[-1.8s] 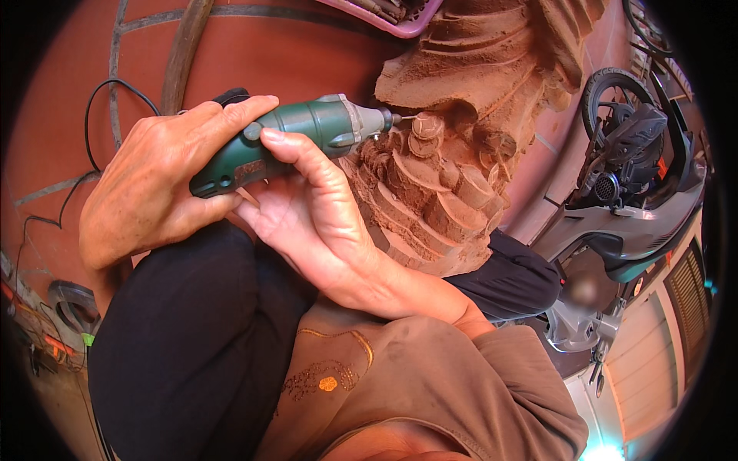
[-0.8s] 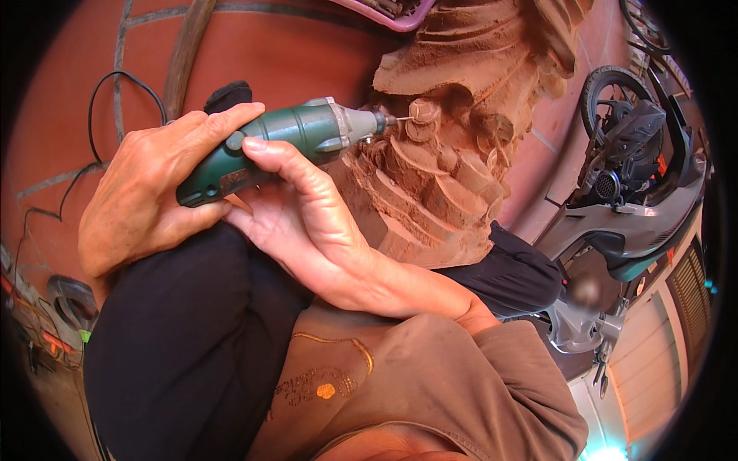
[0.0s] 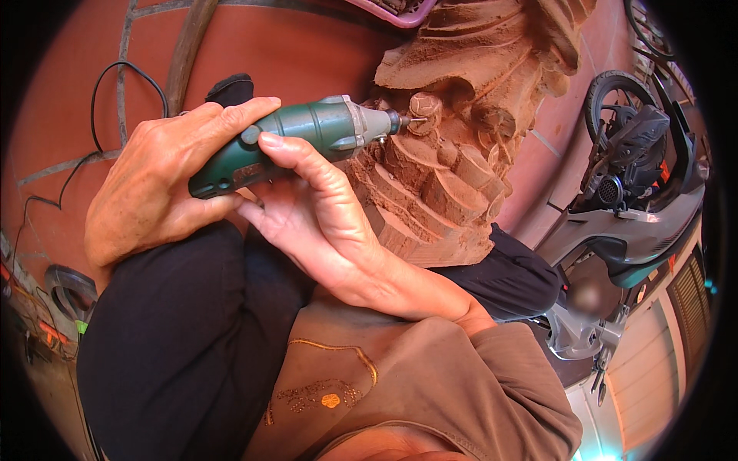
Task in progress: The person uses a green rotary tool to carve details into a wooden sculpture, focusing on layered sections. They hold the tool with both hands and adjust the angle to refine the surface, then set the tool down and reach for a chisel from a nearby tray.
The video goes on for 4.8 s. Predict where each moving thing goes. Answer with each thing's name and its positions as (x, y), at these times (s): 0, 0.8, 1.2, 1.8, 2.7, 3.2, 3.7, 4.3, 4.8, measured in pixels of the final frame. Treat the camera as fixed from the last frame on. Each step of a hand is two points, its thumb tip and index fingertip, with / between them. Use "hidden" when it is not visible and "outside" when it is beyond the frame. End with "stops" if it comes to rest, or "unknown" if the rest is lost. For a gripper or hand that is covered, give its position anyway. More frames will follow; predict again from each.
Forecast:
left hand: (229, 196)/(278, 99) (223, 196)/(270, 103) (222, 198)/(268, 106) (223, 199)/(264, 103) (222, 201)/(267, 108) (224, 200)/(267, 104) (227, 192)/(278, 98) (226, 196)/(271, 104) (222, 198)/(267, 105)
right hand: (271, 139)/(253, 128) (272, 141)/(243, 128) (268, 146)/(243, 132) (265, 139)/(237, 131) (264, 148)/(242, 135) (264, 148)/(242, 132) (276, 141)/(248, 126) (270, 145)/(242, 131) (264, 152)/(247, 134)

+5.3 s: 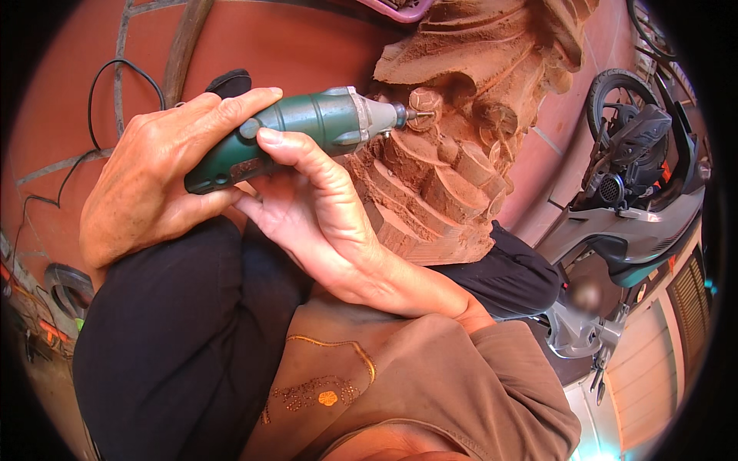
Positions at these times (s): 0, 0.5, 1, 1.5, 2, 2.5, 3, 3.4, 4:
green rotary tool: (301, 128) (301, 126) (306, 126) (303, 127) (300, 132) (296, 138) (291, 143) (292, 142) (299, 136)
left hand: (227, 188)/(279, 86) (227, 189)/(281, 86) (225, 189)/(283, 86) (225, 190)/(283, 87) (227, 191)/(279, 92) (225, 194)/(271, 99) (222, 198)/(269, 104) (224, 195)/(269, 101) (230, 191)/(276, 96)
right hand: (273, 137)/(252, 120) (276, 136)/(255, 120) (279, 134)/(258, 118) (276, 136)/(253, 121) (276, 142)/(252, 125) (269, 147)/(245, 134) (263, 152)/(239, 138) (263, 152)/(239, 136) (271, 147)/(248, 129)

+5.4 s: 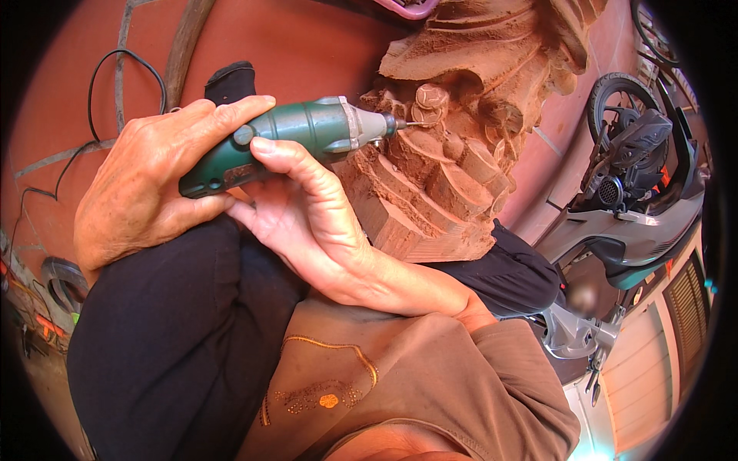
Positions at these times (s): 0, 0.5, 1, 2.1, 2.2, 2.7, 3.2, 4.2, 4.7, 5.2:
green rotary tool: (293, 136) (286, 131) (287, 126) (288, 117) (290, 117) (288, 126) (287, 121) (286, 125) (287, 132) (292, 140)
right hand: (268, 144)/(241, 126) (262, 139)/(243, 124) (264, 132)/(249, 119) (266, 122)/(250, 107) (267, 123)/(251, 108) (264, 131)/(248, 119) (264, 129)/(248, 116) (265, 130)/(247, 119) (263, 139)/(248, 124) (266, 147)/(239, 133)

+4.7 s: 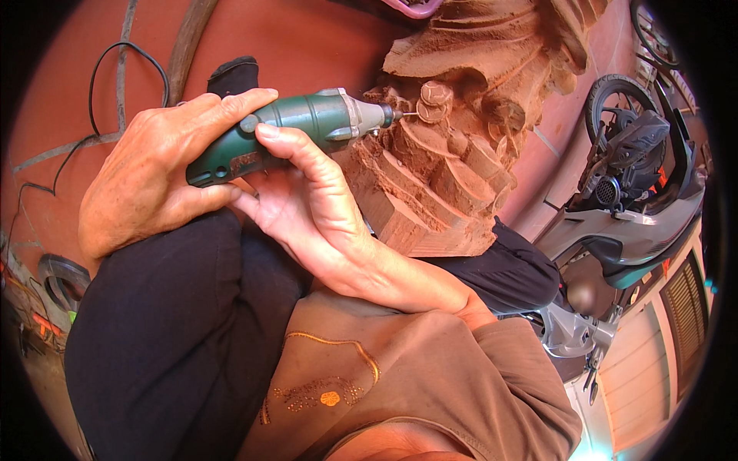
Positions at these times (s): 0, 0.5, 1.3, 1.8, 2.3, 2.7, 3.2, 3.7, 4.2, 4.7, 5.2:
green rotary tool: (294, 124) (300, 133) (323, 130) (323, 135) (324, 132) (333, 136) (349, 142) (339, 141) (339, 150) (325, 147) (334, 139)
left hand: (230, 184)/(272, 90) (231, 193)/(278, 94) (242, 183)/(303, 89) (235, 195)/(304, 95) (233, 196)/(299, 90) (241, 199)/(310, 90) (254, 199)/(328, 94) (252, 201)/(320, 95) (247, 207)/(317, 107) (235, 207)/(308, 98) (230, 193)/(314, 92)
right hand: (271, 130)/(255, 116) (275, 138)/(245, 125) (303, 134)/(276, 118) (303, 142)/(276, 121) (306, 137)/(277, 119) (312, 144)/(293, 121) (327, 160)/(311, 128) (324, 156)/(306, 128) (316, 167)/(297, 136) (305, 162)/(274, 131) (316, 155)/(286, 120)

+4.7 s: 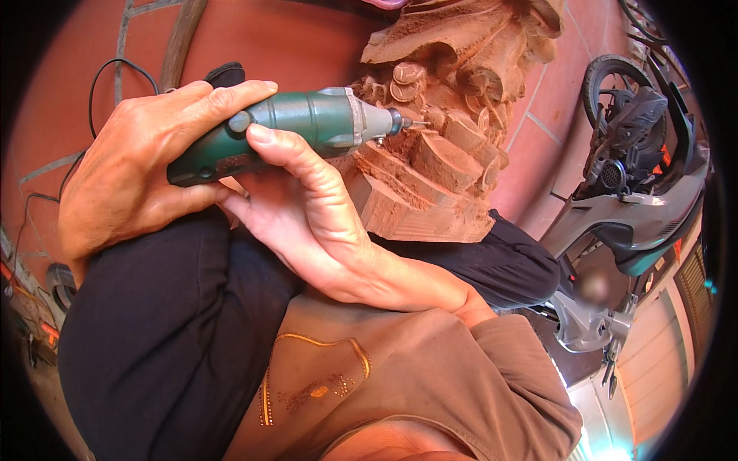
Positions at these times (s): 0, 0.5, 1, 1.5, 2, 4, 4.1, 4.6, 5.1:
green rotary tool: (291, 126) (299, 117) (289, 109) (294, 116) (284, 113) (263, 93) (263, 91) (254, 94) (252, 91)
left hand: (214, 193)/(272, 81) (208, 179)/(278, 76) (207, 174)/(273, 69) (207, 179)/(276, 78) (200, 178)/(265, 75) (188, 155)/(258, 60) (186, 152)/(257, 59) (181, 158)/(246, 63) (184, 151)/(247, 63)
right hand: (263, 134)/(242, 115) (272, 126)/(253, 103) (270, 110)/(249, 93) (271, 122)/(252, 104) (263, 117)/(241, 99) (246, 78)/(218, 78) (245, 75)/(217, 78) (233, 79)/(212, 81) (237, 75)/(218, 80)

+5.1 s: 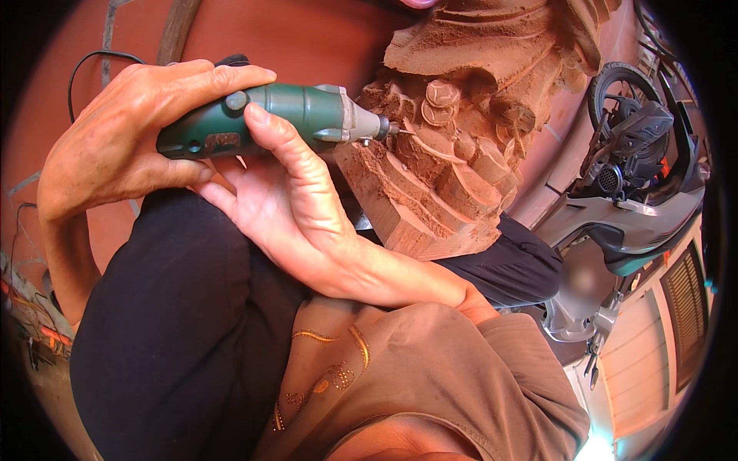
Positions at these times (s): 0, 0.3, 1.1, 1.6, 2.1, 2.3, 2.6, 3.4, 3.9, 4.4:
green rotary tool: (277, 113) (277, 110) (280, 114) (294, 158) (335, 311) (388, 310) (478, 281) (518, 187) (518, 274) (410, 259)
left hand: (196, 176)/(268, 76) (198, 171)/(266, 75) (198, 170)/(270, 74) (213, 218)/(270, 102) (188, 361)/(252, 308) (262, 364)/(365, 328) (352, 321)/(493, 269) (422, 378)/(529, 340) (394, 408)/(514, 361) (290, 325)/(434, 256)
right hand: (265, 105)/(233, 97) (261, 112)/(233, 93) (267, 114)/(236, 95) (270, 187)/(241, 139) (336, 433)/(238, 367) (367, 395)/(296, 357) (489, 334)/(429, 287) (589, 199)/(547, 135) (570, 277)/(546, 228) (401, 345)/(328, 297)

